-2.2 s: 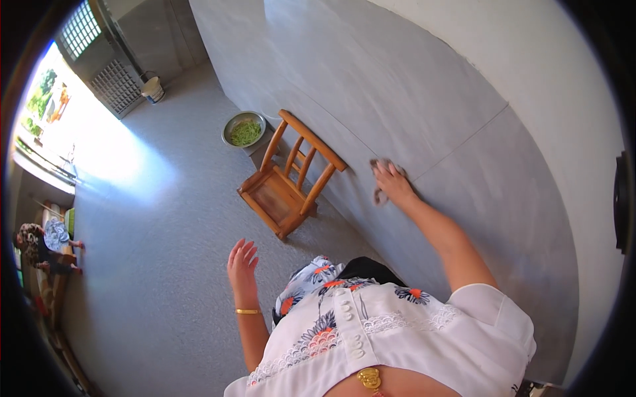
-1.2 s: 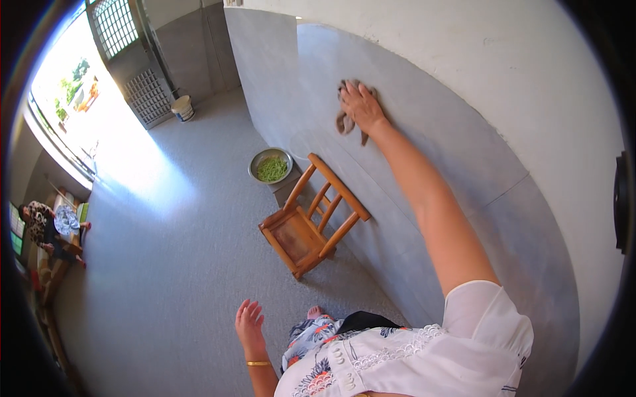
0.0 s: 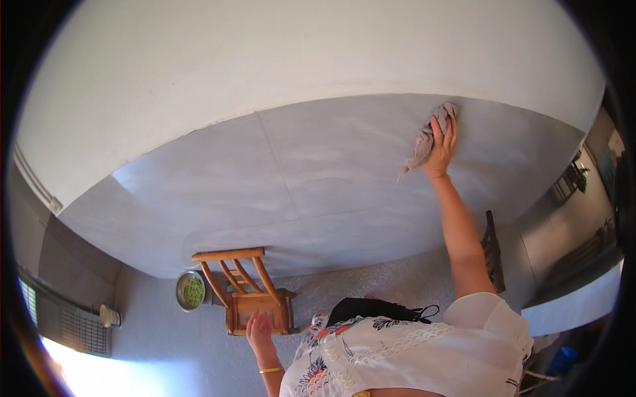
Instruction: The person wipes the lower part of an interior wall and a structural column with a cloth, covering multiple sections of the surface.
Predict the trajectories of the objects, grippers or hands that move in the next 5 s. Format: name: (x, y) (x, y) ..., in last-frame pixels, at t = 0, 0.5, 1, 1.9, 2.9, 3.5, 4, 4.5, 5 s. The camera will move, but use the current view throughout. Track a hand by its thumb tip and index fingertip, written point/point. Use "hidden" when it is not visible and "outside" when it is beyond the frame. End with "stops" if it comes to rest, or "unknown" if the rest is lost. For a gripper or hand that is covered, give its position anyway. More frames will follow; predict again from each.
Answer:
gray-brown cleaning cloth: (430, 135) (342, 162) (480, 142) (245, 150) (184, 166) (157, 174) (127, 190) (112, 198) (101, 204)
left hand: (255, 320)/(255, 313) (266, 312)/(266, 305) (317, 278)/(316, 273) unknown
right hand: (419, 135)/(428, 118) (346, 170)/(333, 166) (474, 134)/(487, 122) (249, 153)/(234, 143) (191, 165)/(174, 159) (161, 172)/(147, 167) (130, 190)/(119, 187) unknown

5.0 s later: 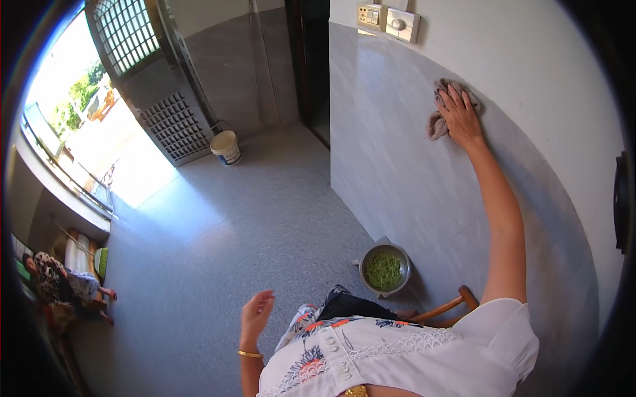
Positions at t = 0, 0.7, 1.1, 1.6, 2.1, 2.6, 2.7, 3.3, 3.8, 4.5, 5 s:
gray-brown cleaning cloth: (450, 107) (380, 69) (342, 48) (330, 77) (350, 139) (312, 174) (303, 183) (244, 240) (277, 388) outside outside
left hand: (270, 300)/(271, 293) (262, 263)/(260, 257) (264, 246)/(261, 240) (265, 242)/(261, 237) (271, 248)/(265, 245) (275, 273)/(267, 273) (274, 282)/(265, 280) (259, 334)/(251, 335) (294, 394)/outside (279, 388)/outside outside
right hand: (449, 114)/(438, 100) (379, 77)/(371, 68) (343, 54)/(337, 46) (332, 82)/(328, 74) (354, 148)/(352, 144) (392, 191)/(391, 188) (384, 188)/(384, 185) (240, 247)/(245, 247) (274, 394)/(286, 392) outside outside

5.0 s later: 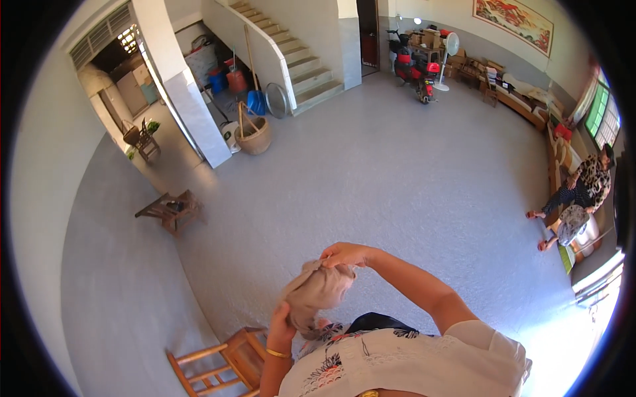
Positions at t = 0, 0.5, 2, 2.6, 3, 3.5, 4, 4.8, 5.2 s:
gray-brown cleaning cloth: (316, 291) (272, 265) (204, 176) (183, 164) (191, 143) (203, 112) (180, 92) (204, 77) (179, 91)
left hand: (289, 304)/(299, 292) (249, 257)/(262, 247) (188, 181)/(190, 181) (180, 162)/(178, 162) (186, 142)/(187, 143) (174, 146)/(173, 145) (166, 124)/(166, 121) (169, 93)/(167, 87) (169, 90)/(166, 83)
right hand: (325, 269)/(320, 269) (277, 247)/(269, 257) (229, 160)/(230, 159) (189, 163)/(188, 167) (194, 139)/(192, 146) (199, 112)/(206, 107) (176, 98)/(182, 90) (203, 73)/(208, 72) (177, 94)/(182, 87)

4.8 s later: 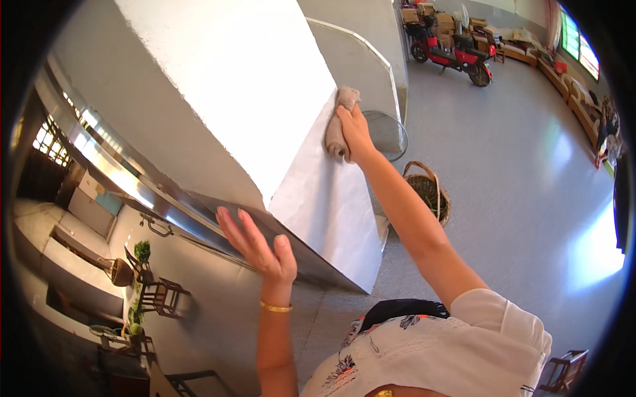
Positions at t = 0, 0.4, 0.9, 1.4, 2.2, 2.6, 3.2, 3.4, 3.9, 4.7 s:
gray-brown cleaning cloth: (341, 124) (303, 201) (322, 160) (341, 126) (345, 126) (363, 191) (354, 169) (370, 213) (346, 180) (333, 229)
left hand: (277, 234)/(241, 208) (273, 219)/(230, 193) (268, 225)/(242, 191) (279, 224)/(244, 189) (275, 229)/(243, 198) (267, 243)/(226, 218) (243, 279)/(215, 282) unknown
right hand: (339, 110)/(339, 104) (299, 217)/(306, 180) (316, 169)/(325, 145) (337, 110)/(337, 100) (347, 113)/(343, 110) (367, 176)/(363, 172) (356, 154)/(355, 151) (372, 199)/(374, 201) (342, 185)/(350, 169) (330, 232)/(332, 216)

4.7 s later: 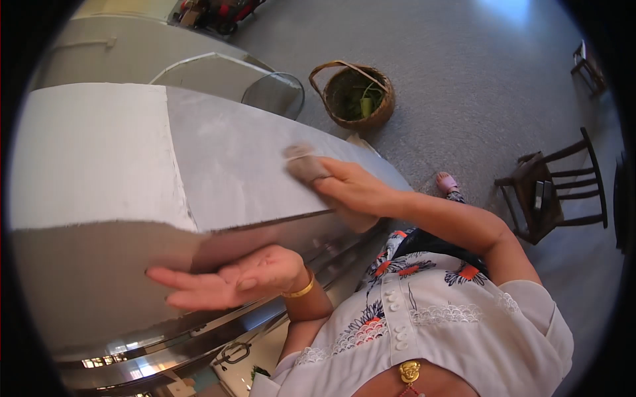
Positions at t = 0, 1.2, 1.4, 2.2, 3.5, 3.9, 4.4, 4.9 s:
gray-brown cleaning cloth: (320, 179) (317, 140) (361, 170) (304, 132) (232, 134) (221, 100) (276, 186) (223, 95)
left hand: (234, 282)/(161, 297) (233, 268)/(159, 261) (234, 273)/(156, 273) (249, 273)/(182, 310) (253, 233)/(198, 234) (256, 231)/(204, 222) (265, 248)/(196, 257) (272, 229)/(208, 249)
right hand: (320, 183)/(306, 171) (311, 132)/(308, 130) (353, 159)/(352, 160) (302, 139)/(295, 128) (248, 155)/(236, 141) (219, 106)/(215, 99) (297, 207)/(267, 188) (212, 89)/(212, 85)

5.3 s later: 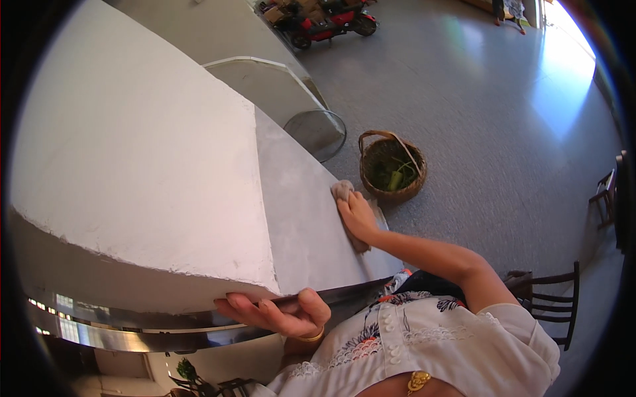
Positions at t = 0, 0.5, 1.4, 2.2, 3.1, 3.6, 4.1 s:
gray-brown cleaning cloth: (349, 210) (290, 143) (295, 147) (321, 264) (283, 140) (353, 201) (287, 147)
right hand: (339, 200)/(340, 195) (284, 139)/(283, 136) (286, 135)/(286, 131) (328, 291)/(315, 269) (276, 130)/(272, 127) (343, 186)/(341, 185) (283, 150)/(281, 142)

